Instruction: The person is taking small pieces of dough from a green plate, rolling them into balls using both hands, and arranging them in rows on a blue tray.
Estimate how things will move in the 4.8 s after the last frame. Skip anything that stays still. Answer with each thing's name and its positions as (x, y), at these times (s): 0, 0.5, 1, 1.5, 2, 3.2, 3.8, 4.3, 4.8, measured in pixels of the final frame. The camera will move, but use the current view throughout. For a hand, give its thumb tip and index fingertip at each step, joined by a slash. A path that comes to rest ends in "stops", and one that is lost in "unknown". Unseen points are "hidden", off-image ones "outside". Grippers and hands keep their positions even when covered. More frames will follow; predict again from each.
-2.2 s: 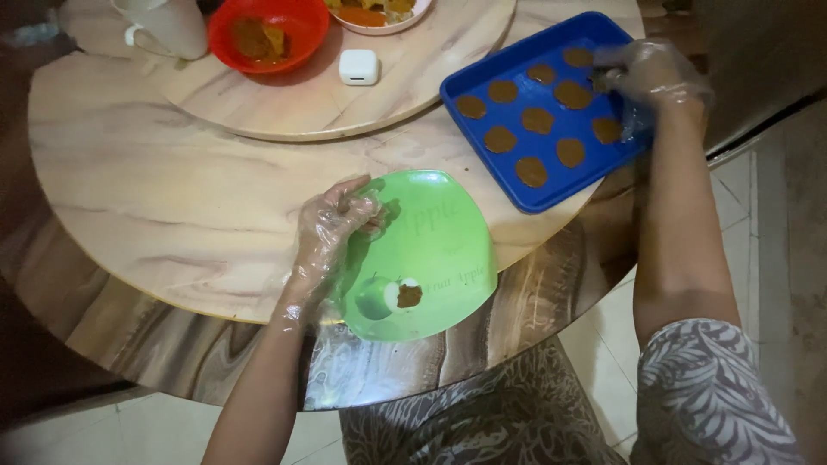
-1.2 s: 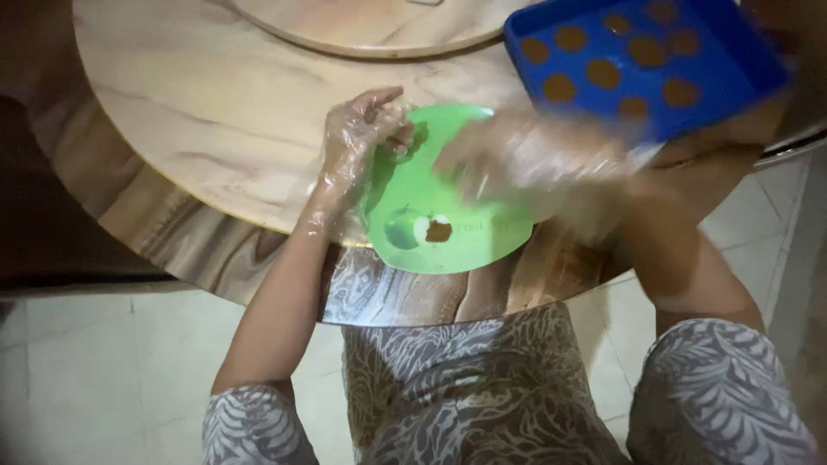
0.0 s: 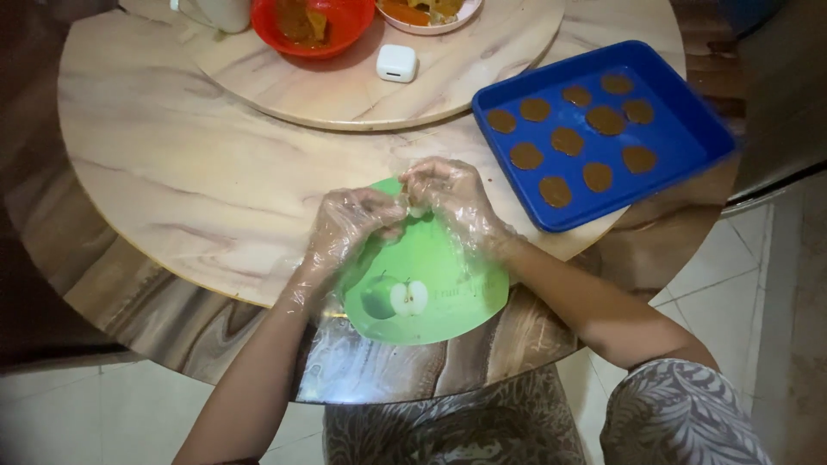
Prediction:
small brown dough piece: (406, 199) (397, 193) (399, 201) (398, 202) (399, 219) (388, 215) (395, 215) (405, 210) (410, 195)
left hand: (406, 208)/(395, 196) (401, 208)/(393, 204) (400, 213)/(396, 208) (425, 228)/(411, 201) (410, 233)/(412, 214) (409, 232)/(402, 215) (406, 231)/(405, 211) (400, 215)/(393, 185) (394, 206)/(379, 177)
right hand: (405, 185)/(402, 177) (395, 208)/(391, 190) (393, 215)/(390, 195) (399, 206)/(395, 181) (396, 233)/(385, 212) (399, 213)/(396, 202) (402, 224)/(395, 204) (395, 234)/(389, 206) (400, 206)/(399, 193)

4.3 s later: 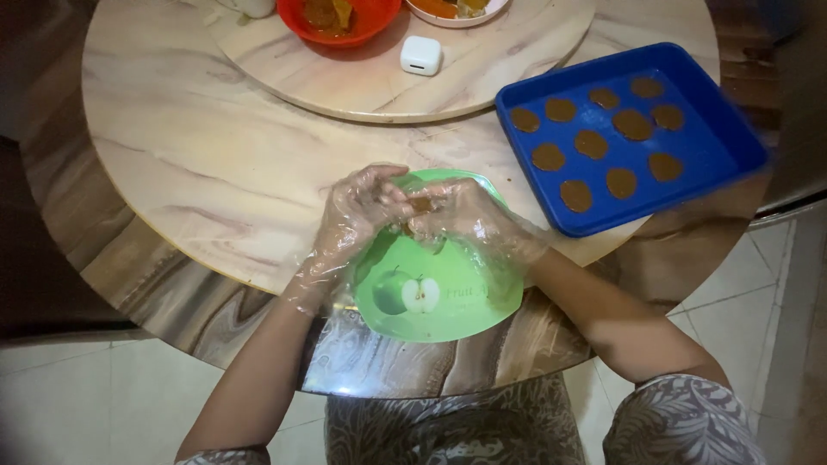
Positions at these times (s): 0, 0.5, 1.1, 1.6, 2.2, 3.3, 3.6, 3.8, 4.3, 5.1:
small brown dough piece: (420, 204) (426, 189) (460, 150) (534, 122) hidden (414, 187) (413, 192) (417, 202) (416, 205) (413, 196)
left hand: (415, 208)/(409, 177) (410, 199)/(396, 169) (402, 192)/(396, 171) (405, 191)/(398, 173) (405, 191)/(399, 174) (419, 207)/(410, 194) (417, 200)/(415, 187) (411, 204)/(410, 196) (404, 196)/(406, 194) (408, 194)/(409, 197)
right hand: (409, 228)/(404, 199) (416, 200)/(415, 187) (462, 146)/(464, 139) (563, 96)/(538, 104) (504, 138)/(509, 118) (420, 193)/(413, 172) (413, 197)/(410, 178) (545, 124)/(531, 126) (444, 183)/(442, 140) (394, 212)/(384, 191)

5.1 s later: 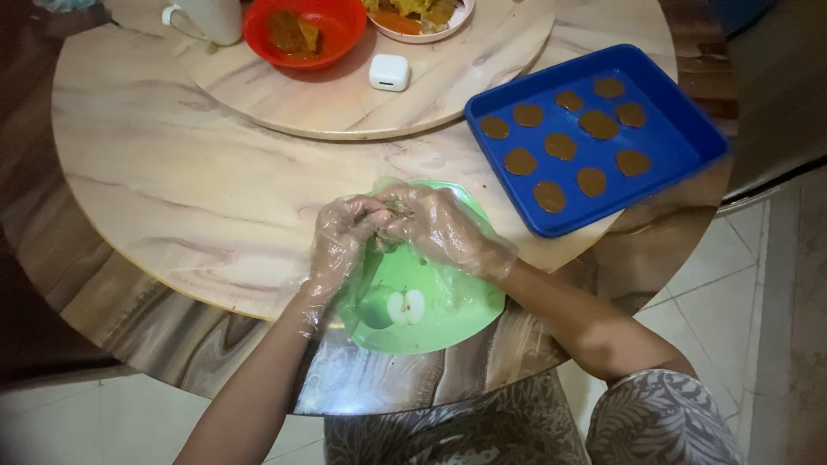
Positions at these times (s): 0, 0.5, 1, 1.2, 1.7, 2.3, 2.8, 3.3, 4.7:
small brown dough piece: (393, 211) (392, 198) (397, 211) (396, 222) (385, 193) (398, 207) (400, 215) stops
left hand: (388, 209)/(388, 212) (403, 209)/(394, 196) (402, 216)/(394, 210) (395, 224)/(387, 210) (405, 217)/(389, 205) (403, 217)/(397, 220) (396, 220)/(389, 224) (401, 236)/(400, 235) (397, 221)/(385, 227)
right hand: (375, 228)/(364, 208) (383, 208)/(379, 202) (376, 202)/(383, 210) (385, 201)/(390, 209) (397, 195)/(391, 185) (386, 207)/(385, 204) (563, 125)/(561, 130) (400, 212)/(398, 199) (380, 197)/(381, 208)

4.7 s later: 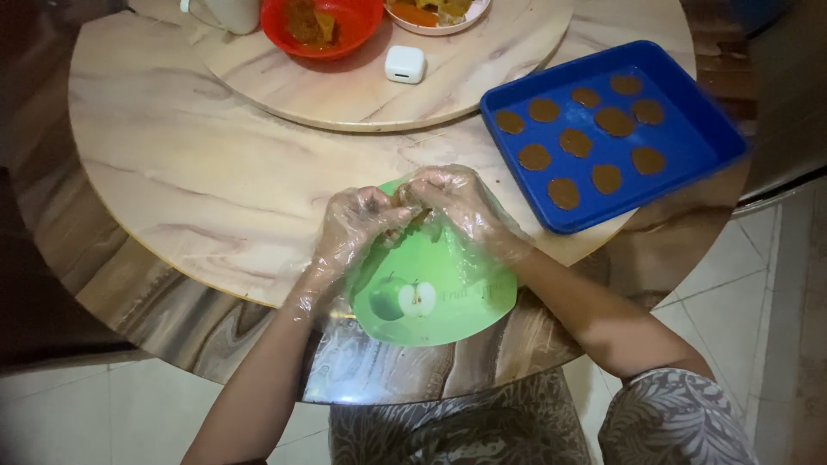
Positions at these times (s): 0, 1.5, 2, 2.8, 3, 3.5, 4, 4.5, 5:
left hand: (411, 212)/(399, 218) (409, 207)/(399, 198) (408, 202)/(403, 202) (416, 211)/(406, 186) (418, 209)/(411, 198) (404, 201)/(402, 197) stops
right hand: (397, 187)/(397, 198) (407, 215)/(411, 208) (397, 224)/(399, 219) (407, 206)/(410, 180) (411, 198)/(412, 179) (538, 145)/(527, 135) (594, 97)/(579, 91) (580, 98)/(566, 84) (536, 126)/(527, 139)

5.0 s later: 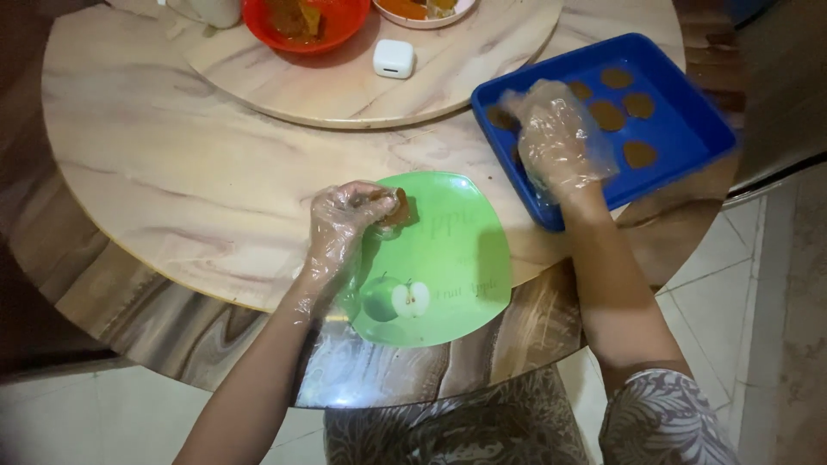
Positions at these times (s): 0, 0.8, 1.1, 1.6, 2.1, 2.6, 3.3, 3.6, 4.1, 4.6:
small brown dough piece: (395, 207) (397, 208) (401, 209) (398, 195) (399, 205) (407, 188) (402, 202) (387, 195) (392, 210) (395, 221)
left hand: (394, 202)/(390, 198) (397, 204)/(393, 201) (398, 205)/(393, 205) (408, 203)/(406, 190) (398, 199)/(392, 197) (395, 193)/(388, 193) (405, 199)/(396, 194) (397, 187)/(391, 188) (390, 189)/(385, 186) (393, 198)/(391, 203)
right hand: (528, 122)/(519, 135) (581, 106)/(553, 127) (653, 105)/(645, 120) (457, 157)/(442, 160) (398, 203)/(397, 202) (389, 209)/(389, 191) (400, 207)/(398, 199) (396, 194)/(387, 202) (398, 201)/(398, 194) (389, 201)/(395, 196)

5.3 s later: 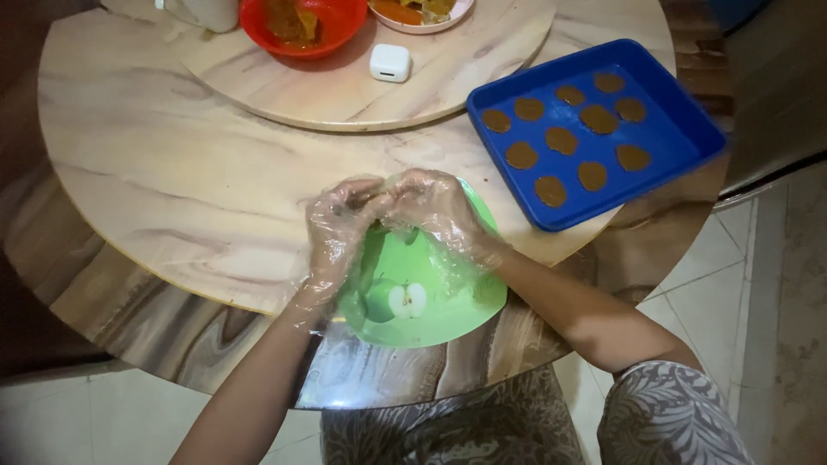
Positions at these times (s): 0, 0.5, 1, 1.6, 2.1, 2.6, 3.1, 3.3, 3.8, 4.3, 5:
small brown dough piece: (385, 201) (385, 205) (397, 196) (393, 177) (386, 190) (494, 136) (658, 135) (662, 131) hidden hidden hidden
left hand: (393, 191)/(377, 179) (383, 186)/(378, 185) (397, 197)/(389, 193) (388, 185)/(381, 177) (376, 183)/(378, 193) (397, 195)/(409, 192) (400, 209)/(404, 209) stops
right hand: (380, 205)/(383, 190) (372, 223)/(373, 224) (387, 199)/(393, 195) (394, 191)/(398, 168) (394, 190)/(388, 164) (500, 123)/(486, 122) (672, 130)/(668, 122) (676, 117)/(668, 118) (678, 131)/(678, 115) (672, 137)/(661, 136) (696, 96)/(694, 111)

